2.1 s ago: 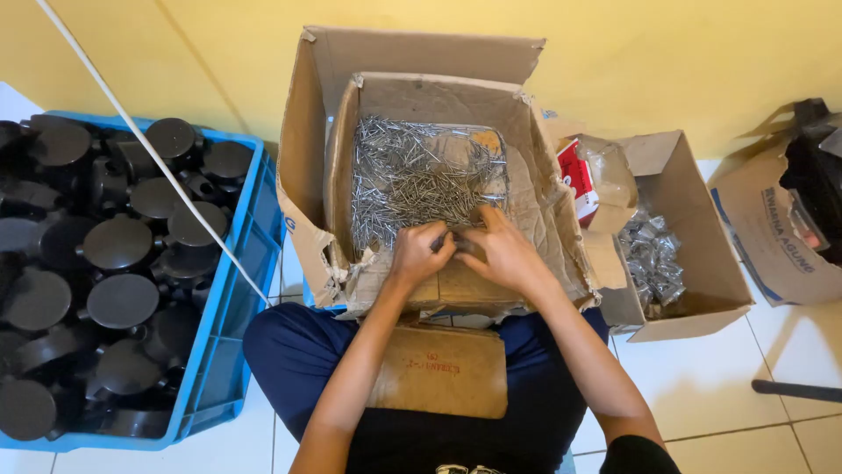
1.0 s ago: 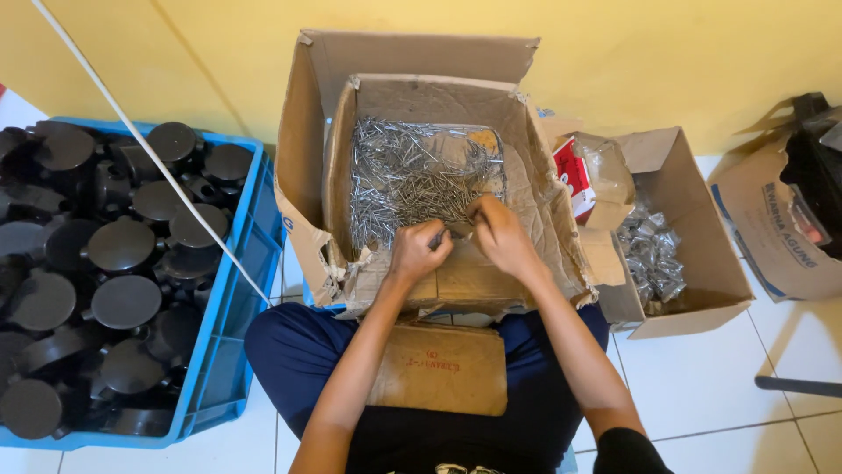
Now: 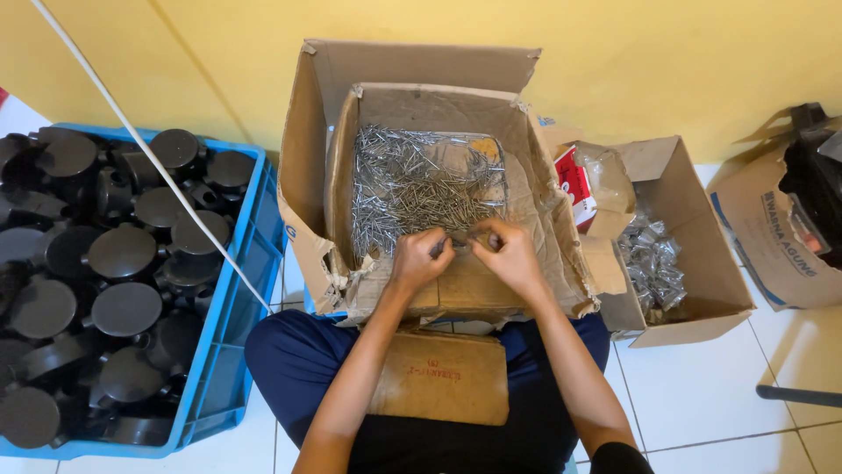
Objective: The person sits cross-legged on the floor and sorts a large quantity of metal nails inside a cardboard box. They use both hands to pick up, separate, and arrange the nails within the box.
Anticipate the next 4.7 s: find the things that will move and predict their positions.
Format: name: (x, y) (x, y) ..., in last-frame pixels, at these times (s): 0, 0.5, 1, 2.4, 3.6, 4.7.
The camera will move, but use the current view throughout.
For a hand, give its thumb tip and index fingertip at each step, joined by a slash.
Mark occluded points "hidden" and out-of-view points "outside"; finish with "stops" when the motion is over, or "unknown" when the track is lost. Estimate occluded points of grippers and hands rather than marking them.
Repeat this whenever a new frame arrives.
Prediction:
bundle of metal nails: (438, 248) (437, 250) (438, 249) (432, 140) (435, 133) (439, 150)
small bunch of metal nails: (484, 238) (463, 247) (459, 244) (484, 134) (472, 134) (482, 136)
left hand: (449, 241)/(441, 248) (448, 242)/(438, 250) (448, 243)/(439, 249) (444, 137)/(442, 146) (447, 133)/(448, 118) (449, 156)/(446, 145)
right hand: (473, 247)/(472, 232) (470, 253)/(467, 247) (463, 251)/(460, 251) (468, 129)/(468, 124) (458, 134)/(458, 125) (464, 136)/(463, 130)

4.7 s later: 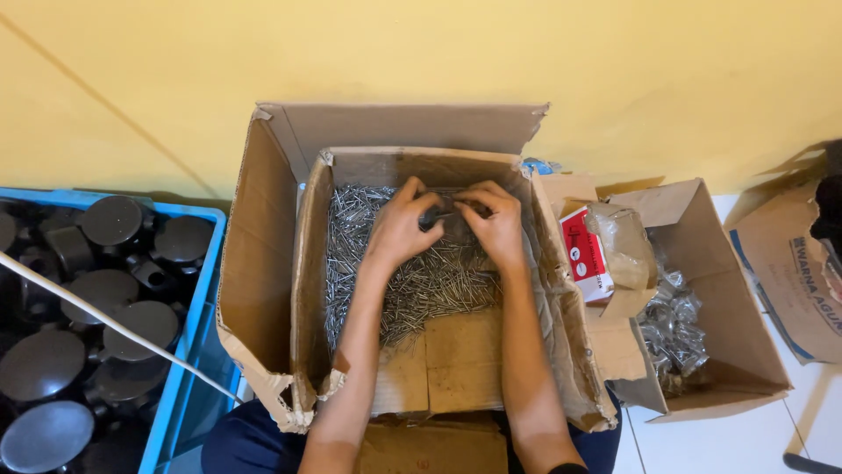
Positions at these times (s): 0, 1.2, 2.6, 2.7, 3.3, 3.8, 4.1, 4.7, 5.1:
small bunch of metal nails: (479, 208) (470, 216) (457, 245) (466, 244) (486, 204) (484, 201) (486, 204) (487, 208) (477, 210)
right hand: (457, 207)/(456, 202) (451, 213)/(447, 211) (446, 263)/(448, 254) (458, 263)/(452, 253) (464, 206)/(468, 188) (465, 194)/(481, 169) (469, 197)/(466, 187) (469, 205)/(465, 186) (453, 211)/(463, 188)

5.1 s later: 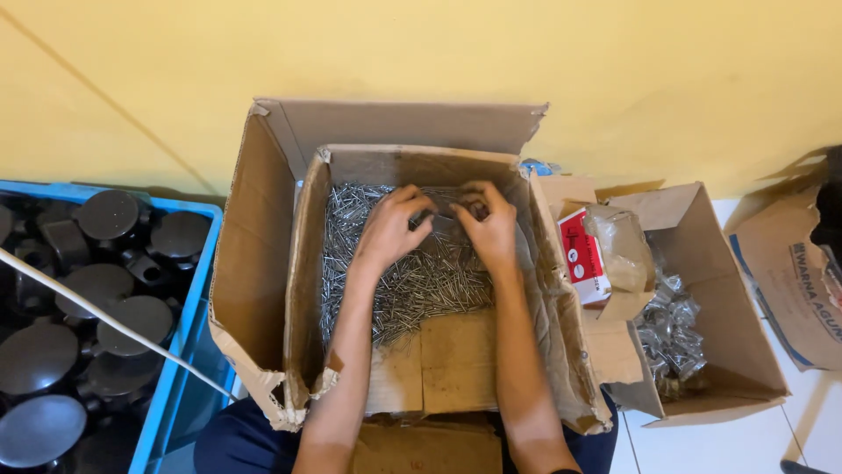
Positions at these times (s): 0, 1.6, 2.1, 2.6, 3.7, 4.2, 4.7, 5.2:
small bunch of metal nails: (476, 209) hidden hidden (500, 191) (474, 212) (469, 213) (480, 202) (467, 202)
right hand: (452, 210)/(462, 187) (508, 302)/(512, 287) (722, 363)/(679, 459) (484, 187)/(476, 198) (470, 225)/(467, 220) (465, 225)/(463, 219) (465, 203)/(464, 195) (446, 205)/(451, 182)

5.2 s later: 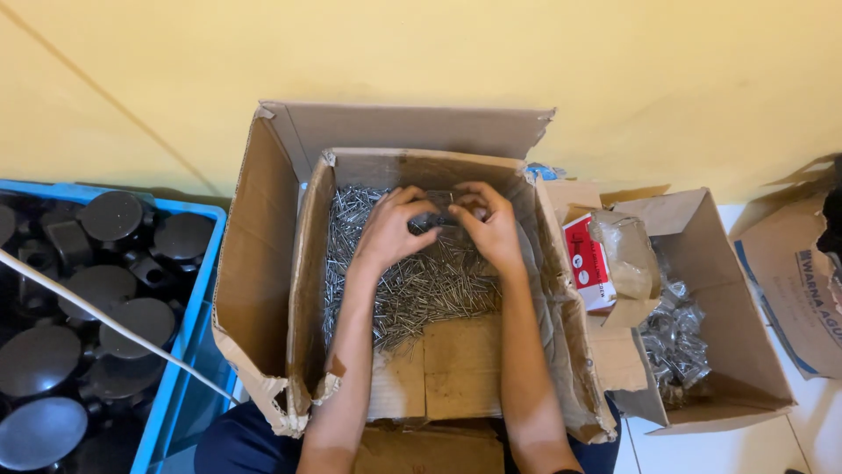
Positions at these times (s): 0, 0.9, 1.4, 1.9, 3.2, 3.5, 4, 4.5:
small bunch of metal nails: (474, 209) (483, 210) (468, 215) (465, 214) (476, 209) (483, 220) (477, 223) (491, 208)
right hand: (452, 212)/(457, 190) (462, 206)/(459, 199) (449, 217)/(451, 208) (450, 220)/(451, 214) (485, 207)/(467, 211) (483, 231)/(479, 221) (479, 232)/(477, 229) (483, 218)/(474, 198)

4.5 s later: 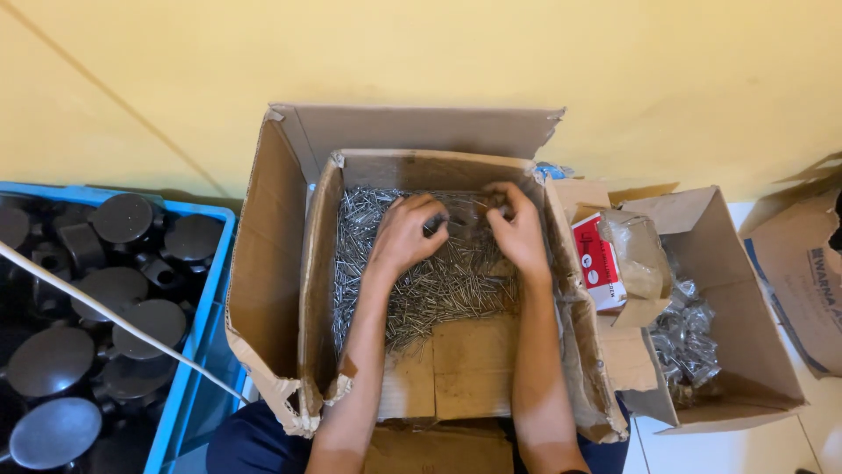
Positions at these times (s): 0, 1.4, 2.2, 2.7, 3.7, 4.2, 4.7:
small bunch of metal nails: (501, 208) (484, 216) (476, 227) (484, 226) (484, 219) (488, 221) (490, 216)
right hand: (493, 218)/(485, 198) (463, 218)/(463, 208) (462, 228)/(459, 227) (467, 232)/(466, 223) (478, 229)/(478, 223) (485, 231)/(484, 228) (483, 219)/(487, 220)

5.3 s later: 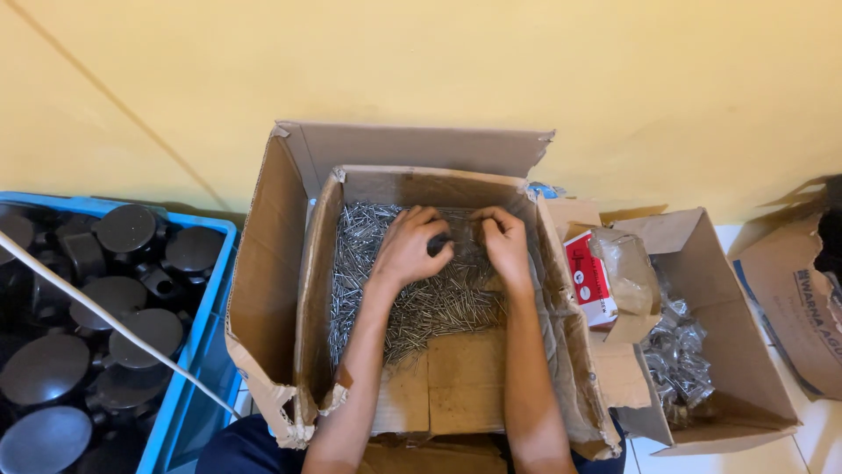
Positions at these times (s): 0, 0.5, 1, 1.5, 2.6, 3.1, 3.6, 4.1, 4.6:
small bunch of metal nails: (487, 226) (479, 229) (480, 226) (479, 231) (469, 232) (469, 236) (466, 241) (472, 243) (480, 242)
right hand: (488, 226)/(470, 216) (460, 227)/(459, 220) (462, 229)/(465, 208) (461, 236)/(463, 225) (460, 240)/(457, 234) (461, 246)/(460, 239) (458, 246)/(456, 242) (460, 245)/(461, 245) (472, 250)/(468, 240)

